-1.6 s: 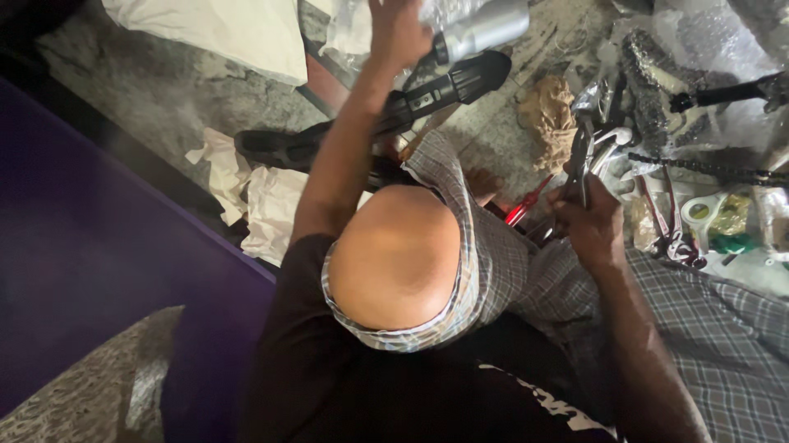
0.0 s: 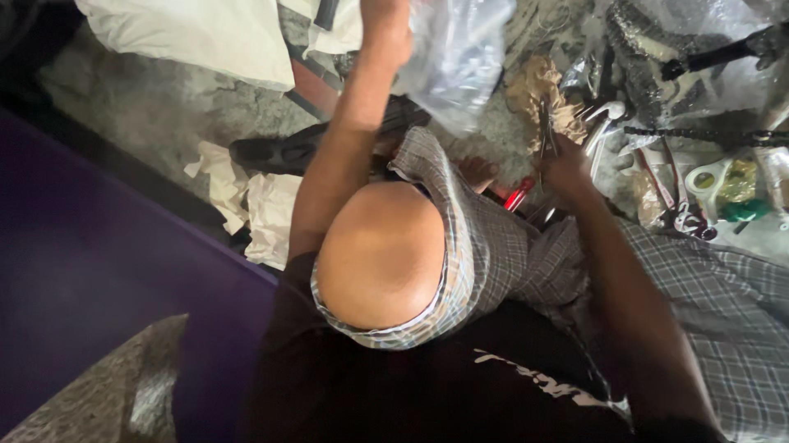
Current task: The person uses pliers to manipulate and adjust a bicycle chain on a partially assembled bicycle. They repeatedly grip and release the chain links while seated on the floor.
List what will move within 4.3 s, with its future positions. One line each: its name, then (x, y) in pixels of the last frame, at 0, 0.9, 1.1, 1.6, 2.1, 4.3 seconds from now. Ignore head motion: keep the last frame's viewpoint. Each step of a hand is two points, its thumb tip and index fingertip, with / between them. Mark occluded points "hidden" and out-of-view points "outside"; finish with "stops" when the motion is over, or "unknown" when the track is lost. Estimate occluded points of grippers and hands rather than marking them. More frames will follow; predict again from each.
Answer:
metal pliers: (547, 138) hidden hidden hidden hidden (563, 134)
clear plastic bag: hidden (523, 100) (561, 93) (547, 92) (577, 85) hidden
right hand: (536, 159)/(542, 141) (568, 124)/(542, 124) (633, 107)/(582, 104) (577, 125)/(578, 96) (617, 122)/(617, 100) unknown

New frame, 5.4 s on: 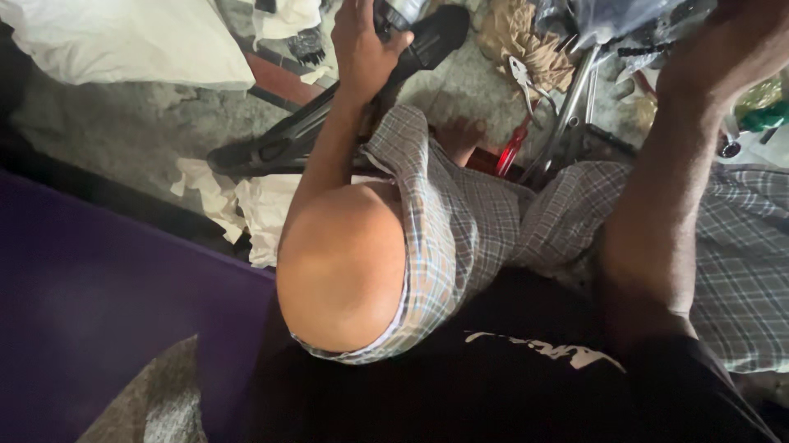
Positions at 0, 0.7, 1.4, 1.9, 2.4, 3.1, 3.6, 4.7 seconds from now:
clear plastic bag: (610, 17) (658, 31) (575, 99) (577, 60) stops
silver water bottle with black cap: (402, 10) (399, 13) (465, 11) (493, 48) (524, 7) (542, 11) (521, 9) (455, 56)
black plastic mudguard: (370, 96) (370, 96) (370, 96) (370, 96) (351, 110) (266, 133) (330, 148) (332, 149)
left hand: (408, 35)/outside (406, 20)/outside (438, 54)/(419, 13) (450, 104)/(428, 69) (387, 96)/(369, 77) (296, 86)/(249, 68) (362, 142)/(337, 101) (270, 97)/(264, 102)
right hand: (741, 4)/(726, 7) (771, 42)/(751, 38) (598, 115)/(624, 31) (522, 1)/(499, 2) outside outside outside (468, 15)/outside

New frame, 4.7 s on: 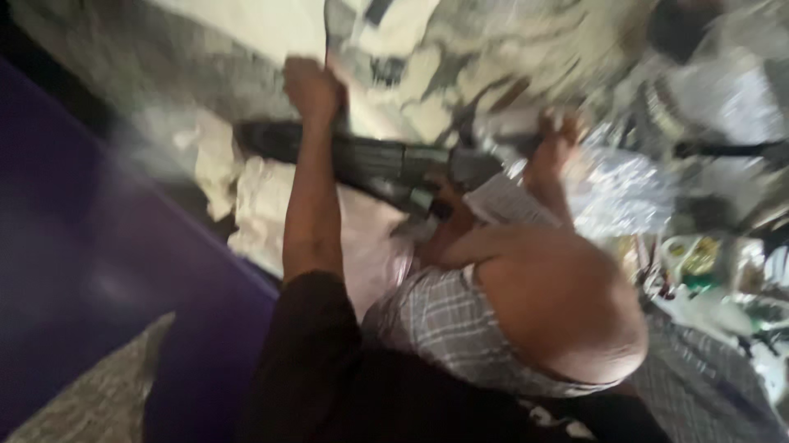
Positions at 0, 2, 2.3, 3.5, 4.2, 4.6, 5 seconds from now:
silver water bottle with black cap: (518, 128) (540, 56) stops
white cloth bag: (247, 22) (101, 133) (107, 153) (420, 31) (549, 40) (308, 34) (153, 15)
left hand: (327, 69)/(318, 70) outside outside (388, 57)/(387, 41) (502, 183)/(478, 119) (339, 56)/(324, 49) (362, 38)/(337, 36)
right hand: (552, 105)/(570, 100) (508, 134)/(511, 127) (504, 135)/(506, 127) (497, 134)/(495, 131) (510, 142)/(507, 119) (473, 147)/(473, 113) (516, 74)/(520, 56)

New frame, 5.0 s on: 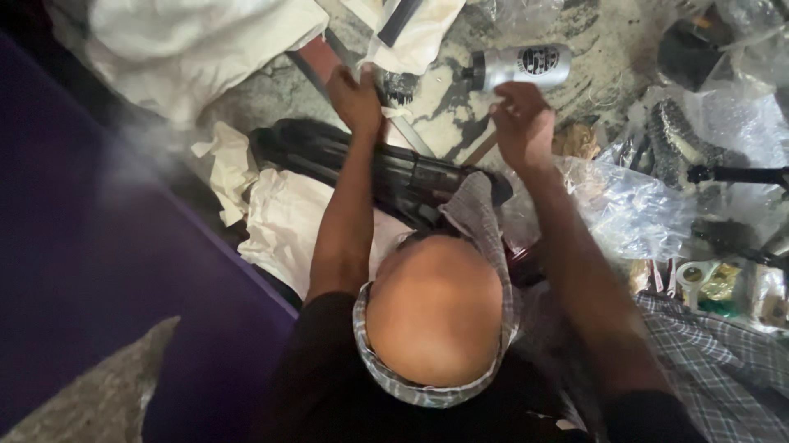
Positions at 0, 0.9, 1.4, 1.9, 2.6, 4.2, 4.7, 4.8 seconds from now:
left hand: (363, 67)/(342, 64) (366, 89)/(357, 85) (357, 90)/(348, 85) (363, 90)/(348, 82) (364, 87)/(348, 80) (376, 84)/(360, 77) (388, 7)/outside (542, 30)/(545, 18)

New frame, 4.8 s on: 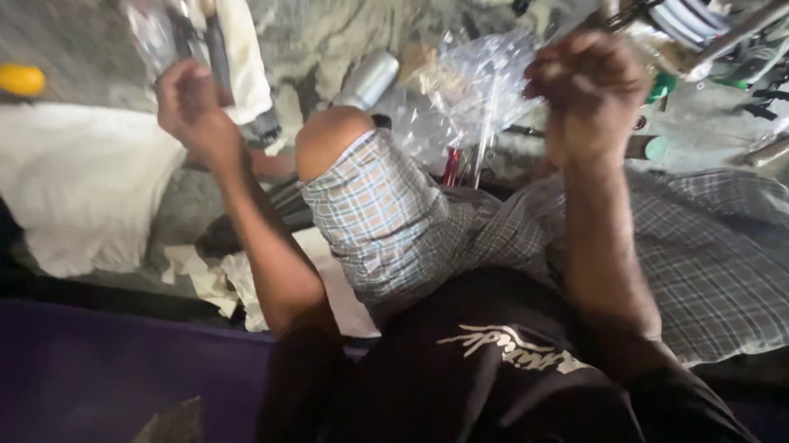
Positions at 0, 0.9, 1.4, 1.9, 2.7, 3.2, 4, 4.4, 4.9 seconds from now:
metal pliers: hidden hidden hidden (449, 126) (457, 79) (547, 17) (570, 35) stops
clear plastic bag: (469, 92) (469, 92) (410, 77) (347, 60) outside stops
small metal chain link: hidden hidden hidden hidden outside outside (536, 2) stops
left hand: (205, 82)/(198, 74) (566, 31)/(539, 61) (475, 11)/(458, 30) unknown

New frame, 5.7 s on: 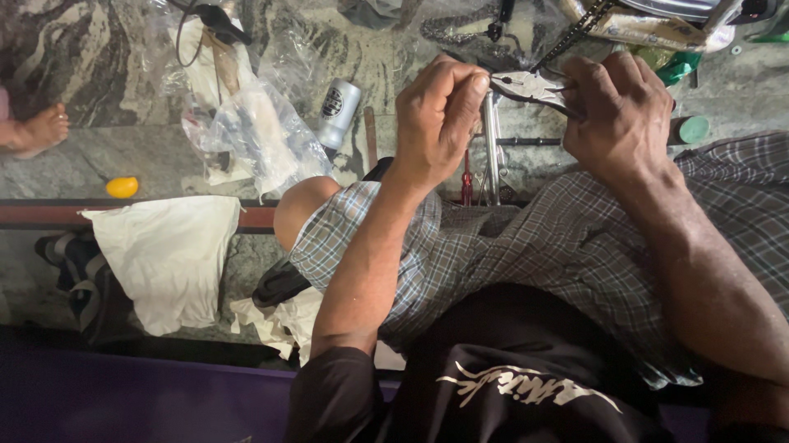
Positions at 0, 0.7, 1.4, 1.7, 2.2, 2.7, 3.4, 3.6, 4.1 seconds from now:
metal pliers: (538, 90) (536, 84) (531, 83) (555, 89) (622, 67) (671, 28) (699, 6) (684, 6) (641, 13)
small metal chain link: (489, 76) (490, 65) (477, 56) (489, 72) (550, 61) hidden hidden hidden hidden
black bicycle chain: (579, 30) (579, 30) (579, 30) (579, 30) (579, 30) (579, 30) outside outside outside
left hand: (481, 78)/(484, 85) (481, 75)/(490, 66) (470, 68)/(479, 62) (484, 70)/(482, 80) (543, 62)/(545, 55) (540, 51)/(547, 42) outside outside (470, 24)/(466, 5)
right hand: (583, 94)/(575, 78) (563, 100)/(564, 80) (534, 126)/(526, 106) (511, 112)/(507, 99) (558, 71)/(560, 55) (612, 30)/(614, 28) outside (629, 1)/outside (585, 16)/(591, 3)

